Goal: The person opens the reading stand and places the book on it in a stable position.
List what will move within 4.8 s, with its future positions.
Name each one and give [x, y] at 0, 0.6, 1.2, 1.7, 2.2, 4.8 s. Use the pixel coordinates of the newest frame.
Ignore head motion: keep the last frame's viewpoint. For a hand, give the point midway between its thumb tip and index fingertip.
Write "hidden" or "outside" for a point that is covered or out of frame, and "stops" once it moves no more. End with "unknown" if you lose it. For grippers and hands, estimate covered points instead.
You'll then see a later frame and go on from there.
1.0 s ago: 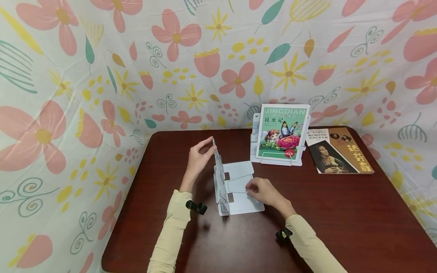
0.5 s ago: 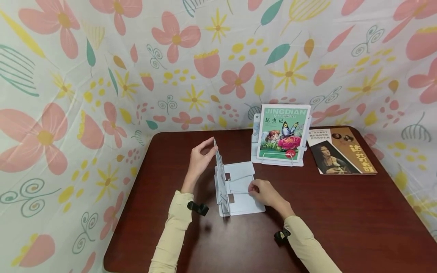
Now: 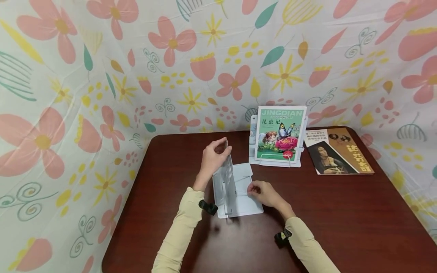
white folding reading stand: [227, 186] [235, 185] [235, 183] [229, 181] [223, 178] [220, 167]
brown and white book with a portrait cover: [337, 150] [337, 150] [337, 150] [337, 150] [337, 150] [329, 161]
left hand: [236, 142] [249, 143] [239, 148] [225, 152] [208, 158] unknown
right hand: [256, 193] [259, 192] [247, 204] [248, 202] [254, 190] [367, 186]

